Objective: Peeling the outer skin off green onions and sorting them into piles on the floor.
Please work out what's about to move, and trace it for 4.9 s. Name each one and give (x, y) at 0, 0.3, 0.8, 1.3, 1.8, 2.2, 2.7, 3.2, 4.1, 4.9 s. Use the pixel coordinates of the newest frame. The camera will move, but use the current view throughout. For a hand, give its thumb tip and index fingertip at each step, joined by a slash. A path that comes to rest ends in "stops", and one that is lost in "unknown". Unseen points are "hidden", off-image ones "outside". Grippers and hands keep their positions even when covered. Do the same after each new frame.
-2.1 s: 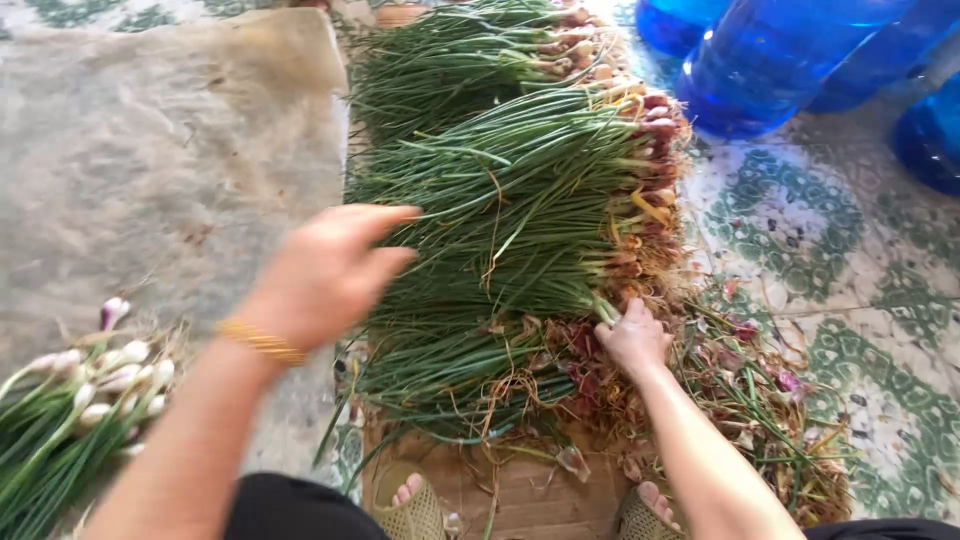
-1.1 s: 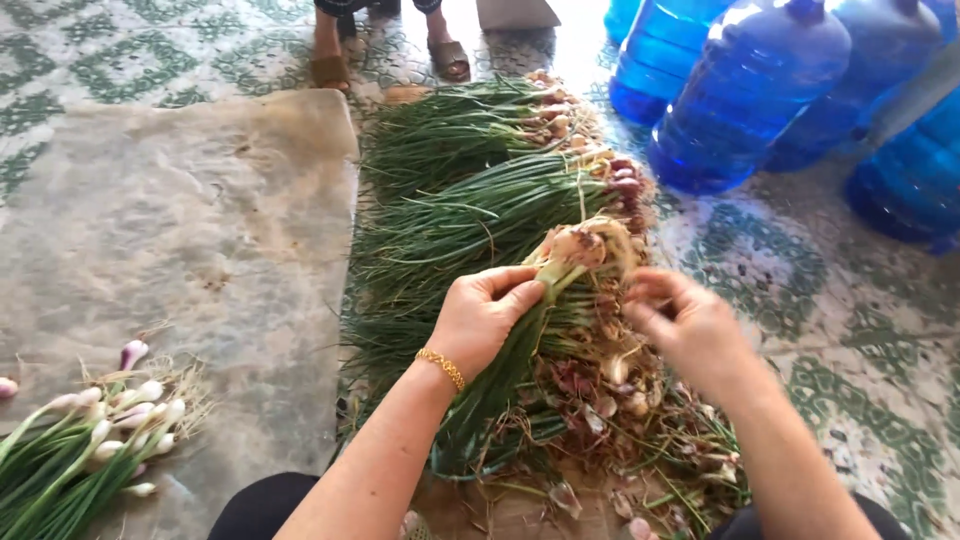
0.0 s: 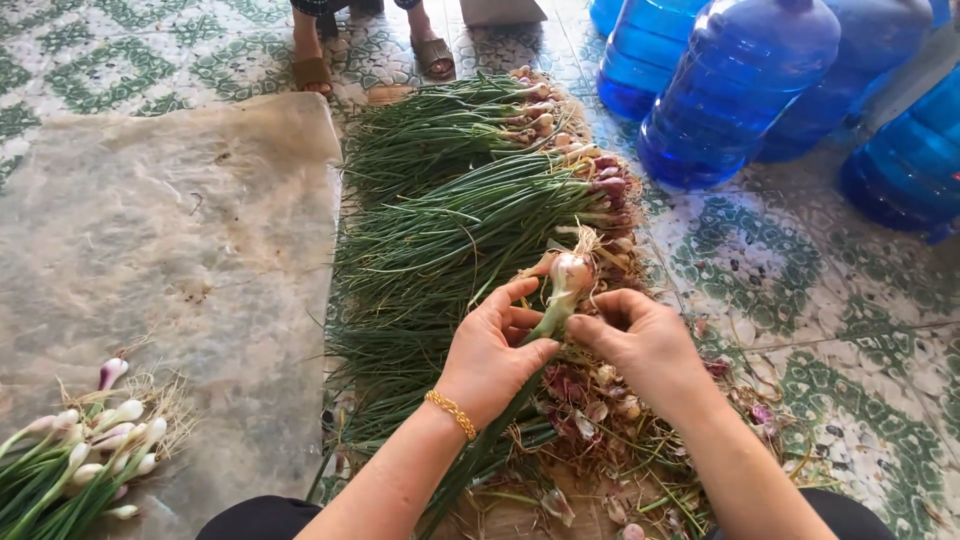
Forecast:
green onion with large white and purple bulb: (540, 342) (543, 349) (541, 350) (537, 351) (515, 344) (523, 342) (527, 349) (517, 362) (523, 345) (480, 344)
left hand: (553, 350)/(536, 285) (563, 364)/(546, 298) (560, 370)/(539, 315) (565, 350)/(543, 306) (523, 332)/(531, 307) (524, 310)/(530, 291) (538, 336)/(536, 287) (516, 346)/(538, 310) (513, 306)/(526, 297) (485, 297)/(505, 294)
right hand: (576, 324)/(583, 317) (576, 313)/(582, 327) (572, 315)/(574, 330) (586, 292)/(586, 296) (748, 285)/(742, 290) (625, 311)/(628, 285) (539, 319)/(554, 328) (745, 256)/(754, 263) (532, 298)/(564, 260) (732, 294)/(721, 280)

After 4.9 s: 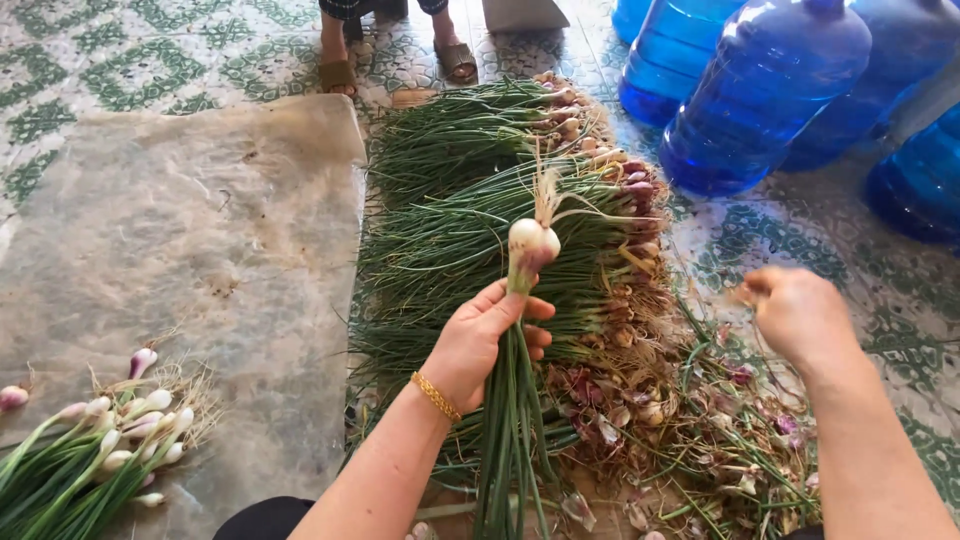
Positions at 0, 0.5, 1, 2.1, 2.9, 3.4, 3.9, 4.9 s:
green onion with large white and purple bulb: (511, 337) (468, 289) (329, 231) (200, 238) (185, 242) outside outside outside
left hand: (518, 290)/(536, 288) (439, 213)/(453, 175) (190, 163)/(168, 116) outside outside unknown
right hand: (764, 295)/(750, 281) (503, 333)/(490, 286) (569, 377)/(562, 380) (486, 334)/(467, 328) (464, 363)/(456, 352) (538, 385)/(549, 411) (622, 419)/(630, 414) (617, 312)/(617, 292)

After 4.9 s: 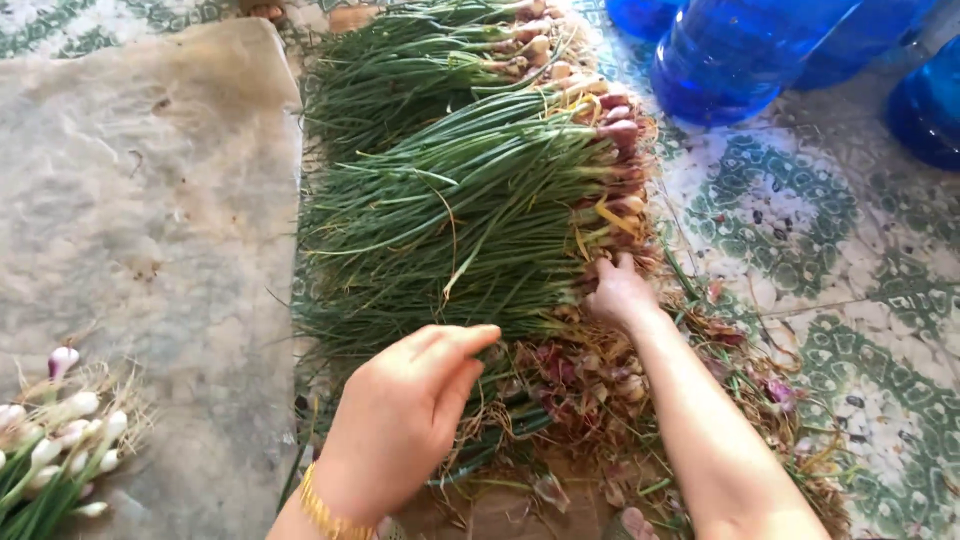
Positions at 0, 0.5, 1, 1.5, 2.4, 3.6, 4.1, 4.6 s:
green onion with twin white bulbs: hidden hidden (552, 328) (540, 347) (510, 342) (528, 361) (476, 322) (397, 293)
green onion with single white bulb: hidden hidden hidden (598, 356) (589, 418) stops
left hand: (471, 376)/(487, 338) (461, 361)/(467, 330) (538, 359)/(536, 293) (527, 331)/(547, 324) (507, 343)/(521, 309) (515, 325)/(526, 310) (463, 298)/(470, 291) (361, 259)/(384, 255)
right hand: (601, 293)/(602, 268) (601, 304)/(604, 275) (643, 366)/(644, 332) (598, 314)/(579, 259) (544, 301)/(535, 305) (539, 303)/(536, 308) (545, 310)/(538, 325) (793, 318)/(804, 308)

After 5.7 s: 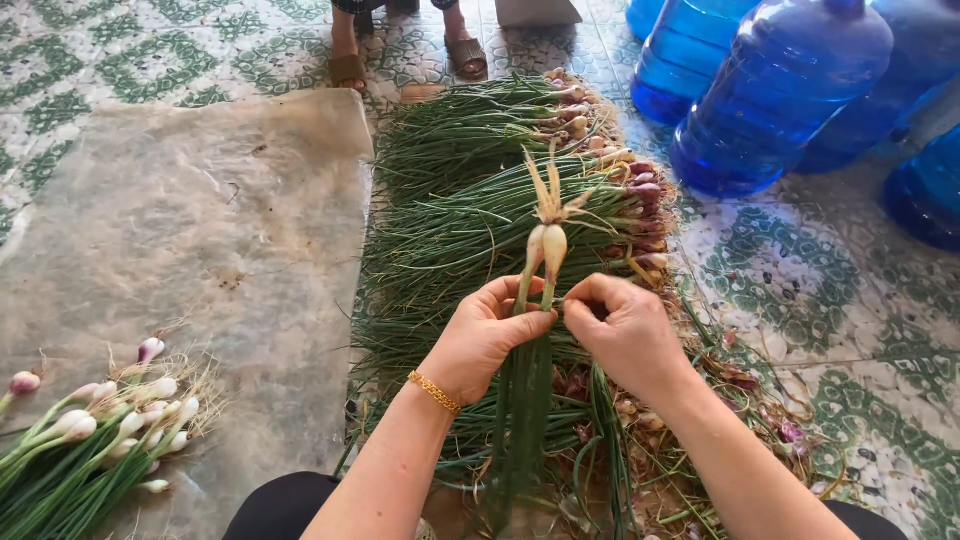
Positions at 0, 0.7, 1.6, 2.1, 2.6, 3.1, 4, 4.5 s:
green onion with twin white bulbs: (530, 330) (542, 346) (534, 347) (537, 347) (528, 331) (536, 328) (547, 319) (537, 326)
left hand: (563, 317)/(547, 287) (563, 347)/(555, 321) (569, 355)/(566, 341) (552, 341)/(554, 325) (554, 340)/(554, 322) (559, 329)/(563, 321) (565, 325)/(572, 301) (571, 359)/(586, 327)
right hand: (576, 304)/(569, 307) (598, 307)/(606, 298) (759, 238)/(748, 253) (602, 282)/(599, 299) (593, 318)/(582, 304) (577, 305)/(585, 311) (620, 273)/(618, 284) (609, 294)/(614, 296)

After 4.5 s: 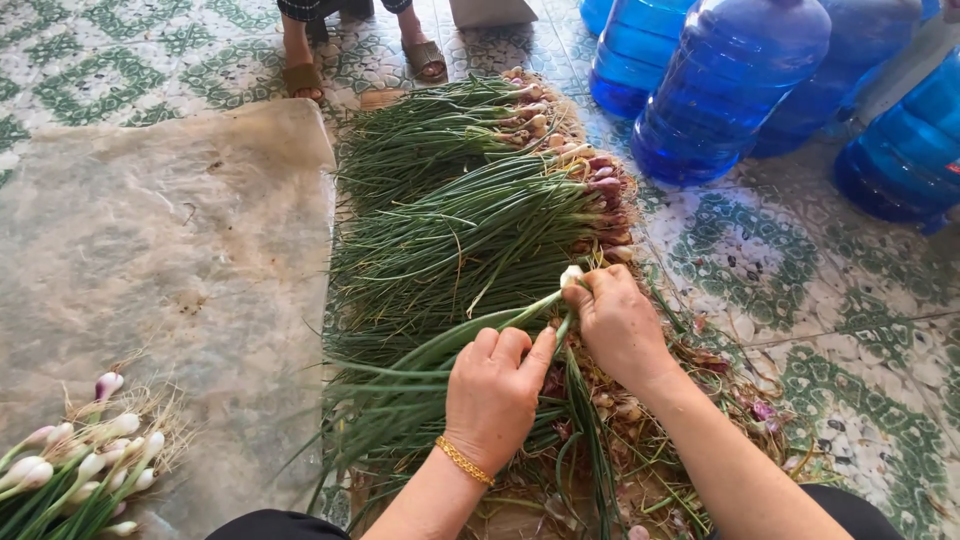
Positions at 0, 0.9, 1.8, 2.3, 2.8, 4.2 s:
green onion with twin white bulbs: (502, 327) (491, 350) (530, 360) (525, 358) (496, 330) hidden
green onion with single white bulb: (583, 413) (583, 413) (583, 413) (583, 413) (583, 413) (596, 383)
left hand: (536, 358)/(549, 326) (527, 351)/(526, 329) (528, 344)/(535, 325) (518, 330)/(528, 304) (477, 295)/(500, 279) (128, 373)/(120, 349)
right hand: (573, 290)/(579, 291) (749, 226)/(736, 240) (539, 311)/(539, 324) (567, 280)/(566, 307) (679, 315)/(719, 291) (572, 353)/(591, 350)

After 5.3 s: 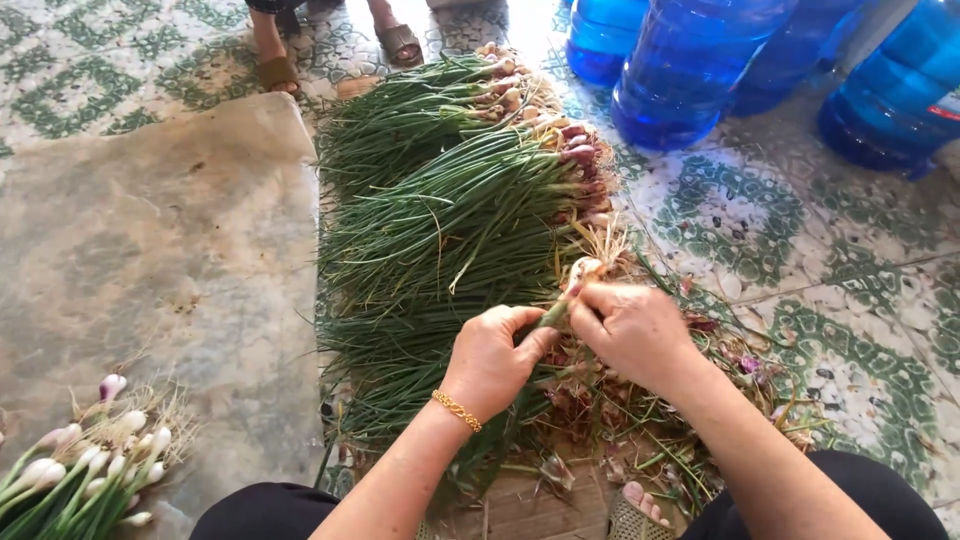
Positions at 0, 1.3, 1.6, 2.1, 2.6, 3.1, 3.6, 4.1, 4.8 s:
green onion with single white bulb: (533, 342) (507, 327) (493, 312) (424, 279) (373, 266) (470, 330) (495, 335) (429, 283) (352, 259)
left hand: (549, 337)/(550, 320) (515, 303)/(534, 296) (490, 276)/(496, 274) (428, 252)/(429, 252) (352, 226)/(369, 221) (494, 299)/(489, 287) (514, 322)/(512, 297) (441, 256)/(435, 235) (314, 203)/(309, 184)
right hand: (574, 284)/(580, 314) (532, 277)/(524, 281) (502, 352)/(518, 310) (536, 336)/(532, 335) (712, 273)/(730, 267) (499, 282)/(512, 253) (516, 273)/(534, 302) (679, 309)/(671, 290) (436, 333)/(423, 311)

